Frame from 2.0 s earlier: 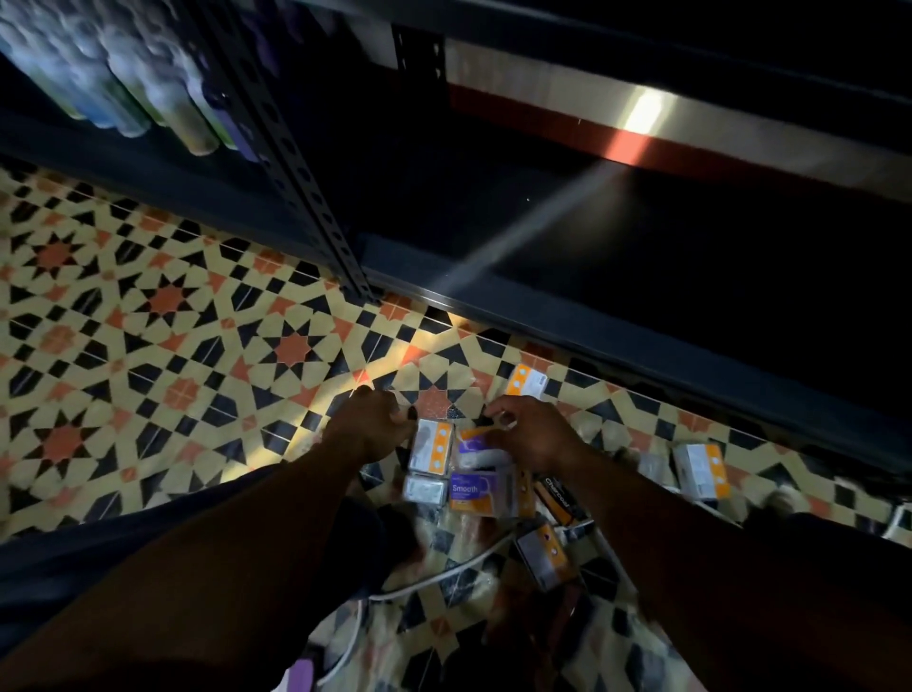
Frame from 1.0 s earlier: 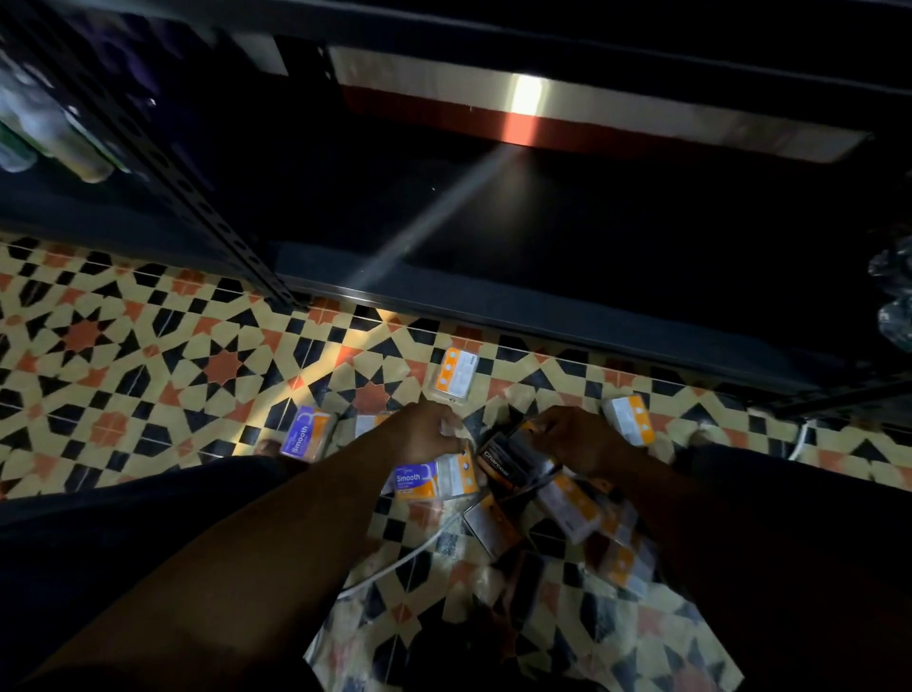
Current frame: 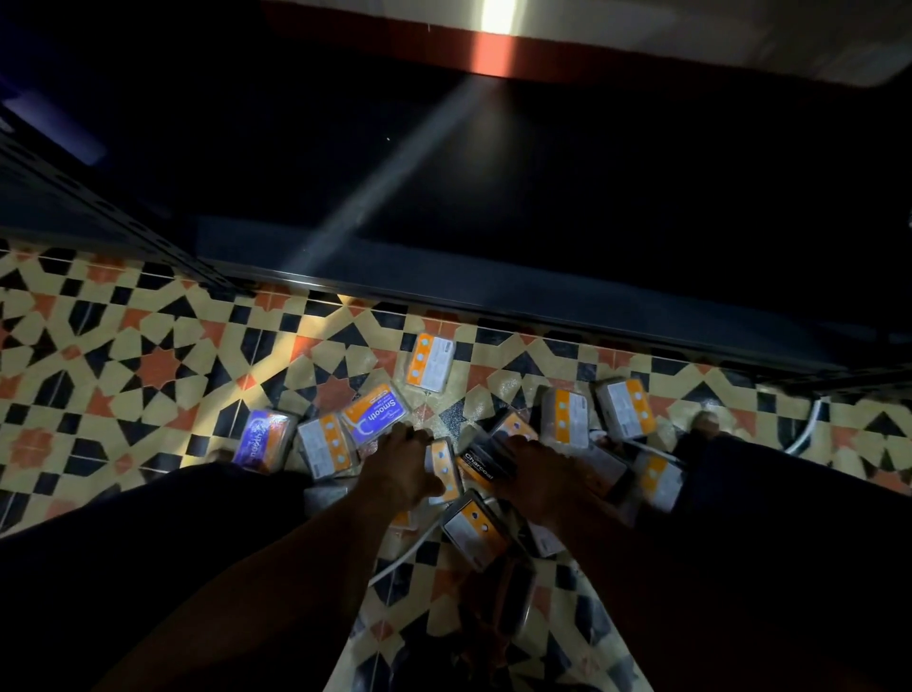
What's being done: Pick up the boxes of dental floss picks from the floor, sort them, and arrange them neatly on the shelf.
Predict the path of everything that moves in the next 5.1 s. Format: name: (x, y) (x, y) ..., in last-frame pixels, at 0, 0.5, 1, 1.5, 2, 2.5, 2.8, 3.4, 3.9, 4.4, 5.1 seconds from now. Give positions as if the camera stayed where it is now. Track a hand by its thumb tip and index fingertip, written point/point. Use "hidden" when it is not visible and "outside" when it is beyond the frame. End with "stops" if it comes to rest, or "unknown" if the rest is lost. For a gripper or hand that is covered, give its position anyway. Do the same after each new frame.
black Charcoal floss pick box: (442, 471) (440, 449) (471, 327) hidden outside outside outside outside outside outside outside
black Charcoal floss pick box: (487, 459) (507, 445) (610, 364) hidden outside outside outside outside outside outside outside
left hand: (442, 488)/(428, 430) (442, 453)/(417, 402) (462, 381)/(463, 338) unknown
right hand: (489, 473)/(503, 447) (512, 453)/(522, 439) (647, 394)/(645, 345) unknown

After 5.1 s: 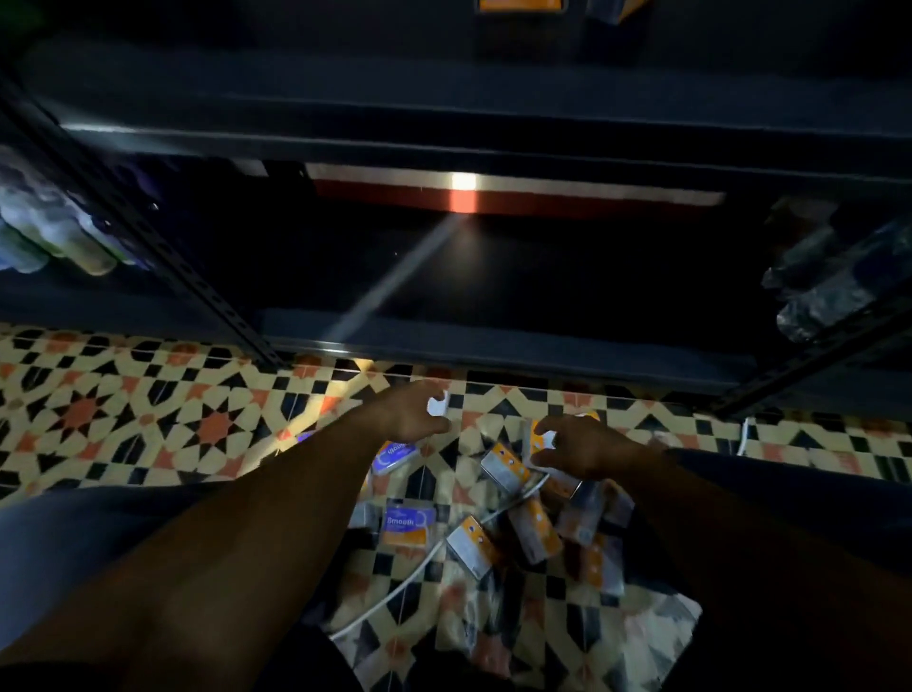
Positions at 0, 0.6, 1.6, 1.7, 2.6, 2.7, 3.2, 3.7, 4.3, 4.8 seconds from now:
black Charcoal floss pick box: (504, 468) (507, 459) (502, 466) (500, 466) (495, 394) (496, 366) outside outside outside outside
black Charcoal floss pick box: (560, 485) (560, 485) (562, 480) (560, 481) (580, 395) (589, 365) (727, 20) (657, 6) outside outside
left hand: (450, 424)/(440, 395) (494, 466)/(486, 439) (497, 497)/(491, 448) (495, 498)/(489, 448) (477, 409)/(485, 383) (474, 385)/(487, 353) (459, 29)/outside (596, 17)/outside (574, 19)/outside (556, 9)/outside
right hand: (531, 457)/(537, 430) (574, 463)/(585, 448) (562, 519)/(553, 463) (569, 509)/(551, 468) (575, 409)/(589, 384) (595, 383)/(610, 356) (747, 43)/outside (665, 16)/outside (658, 11)/outside (670, 12)/outside

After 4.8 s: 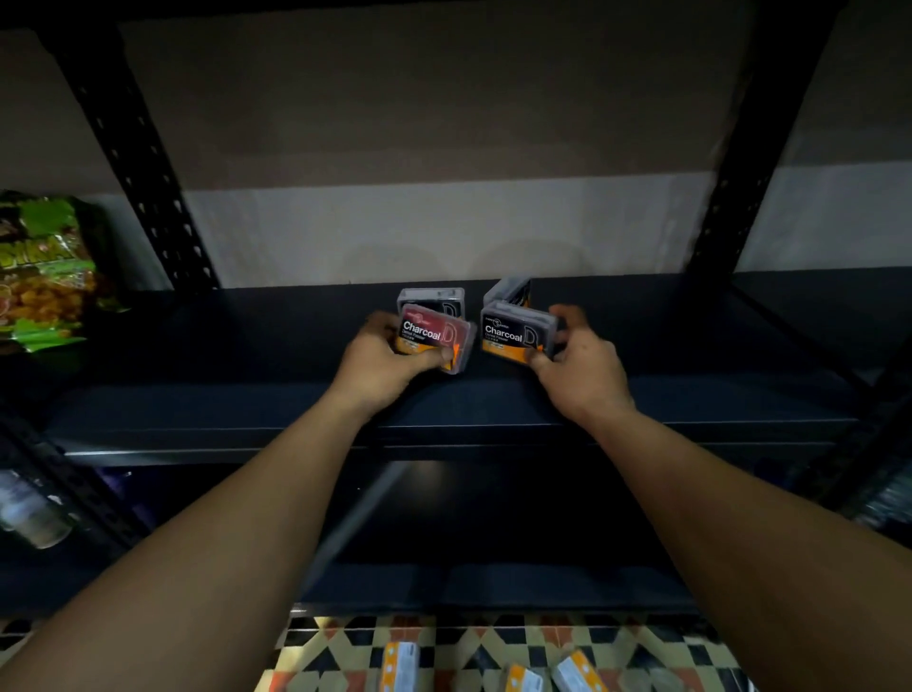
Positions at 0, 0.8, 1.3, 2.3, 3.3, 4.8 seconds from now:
black Charcoal floss pick box: outside outside outside outside outside (429, 360)
black Charcoal floss pick box: outside outside outside outside outside (519, 351)
left hand: (451, 356)/(418, 334) (421, 365)/(400, 347) (468, 570)/(464, 541) outside outside (469, 386)/(409, 337)
right hand: (526, 350)/(549, 312) (545, 375)/(568, 338) (527, 561)/(542, 505) outside outside (523, 367)/(536, 330)

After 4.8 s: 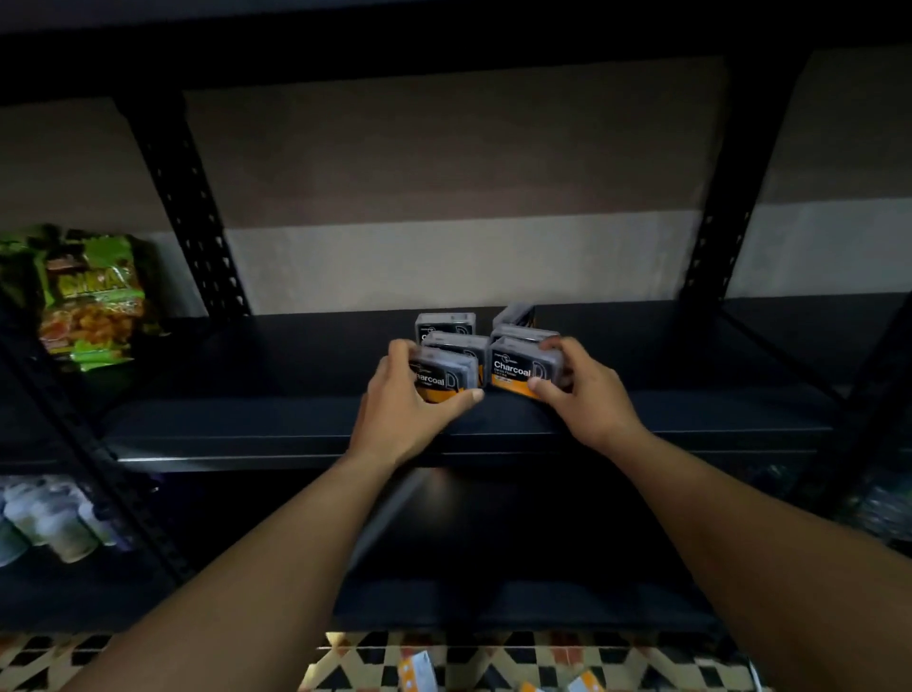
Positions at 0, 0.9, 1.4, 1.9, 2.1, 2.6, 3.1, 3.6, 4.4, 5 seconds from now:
blue Round floss pick box: outside outside outside outside outside outside outside outside (632, 481) (643, 374)
blue Round floss pick box: outside outside outside outside outside outside outside outside (743, 468) (741, 372)
left hand: (481, 396)/(427, 354) (478, 400)/(416, 366) (477, 451)/(445, 423) (535, 643)/(530, 627) outside outside outside outside (610, 512)/(626, 460) (660, 398)/(637, 334)
right hand: (529, 381)/(540, 349) (541, 383)/(557, 337) (556, 452)/(567, 413) (593, 666)/(596, 643) outside outside outside outside (774, 469)/(781, 427) (754, 378)/(765, 369)

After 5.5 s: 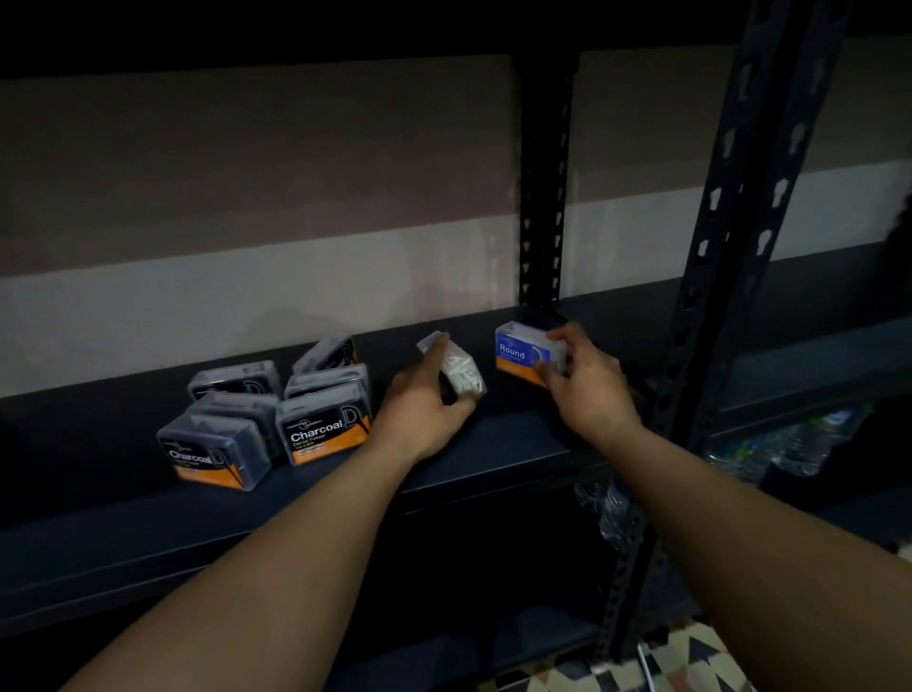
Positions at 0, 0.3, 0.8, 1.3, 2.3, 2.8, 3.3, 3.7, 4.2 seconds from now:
blue Round floss pick box: (455, 365) (466, 362) (464, 362) (472, 358) (470, 345) stops
left hand: (475, 392)/(447, 330) (484, 393)/(452, 338) (473, 382)/(443, 337) (469, 384)/(448, 347) (500, 655)/(495, 611) outside outside outside outside
right hand: (542, 362)/(548, 342) (543, 369)/(543, 332) (552, 355)/(558, 328) (553, 356)/(564, 335) (524, 593)/(532, 546) outside outside outside outside

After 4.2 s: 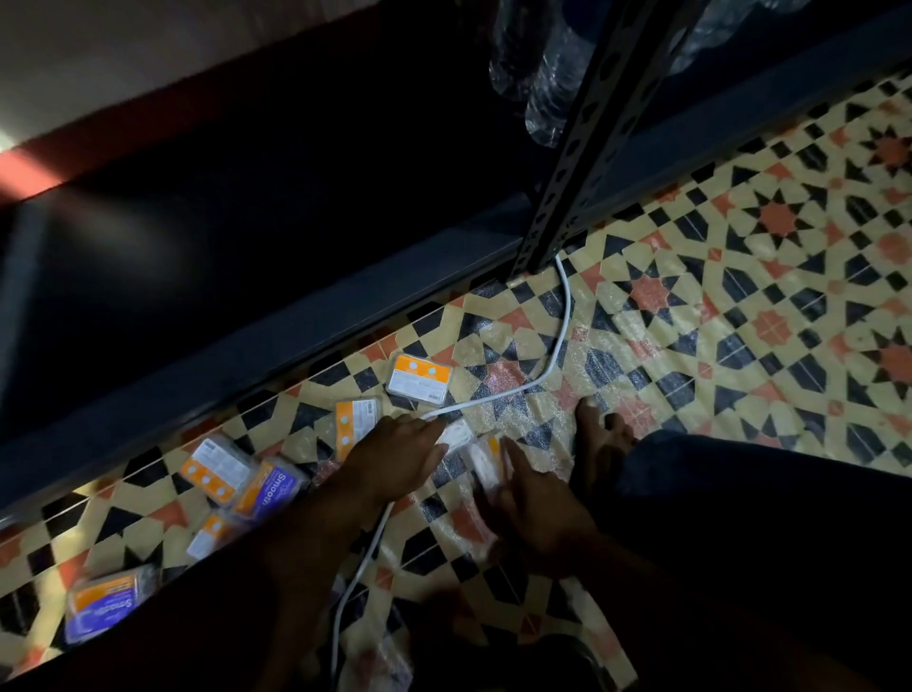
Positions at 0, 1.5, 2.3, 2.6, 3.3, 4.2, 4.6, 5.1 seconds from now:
blue Round floss pick box: (452, 438) hidden outside outside outside outside hidden hidden
blue Round floss pick box: (489, 464) hidden outside outside outside outside hidden hidden

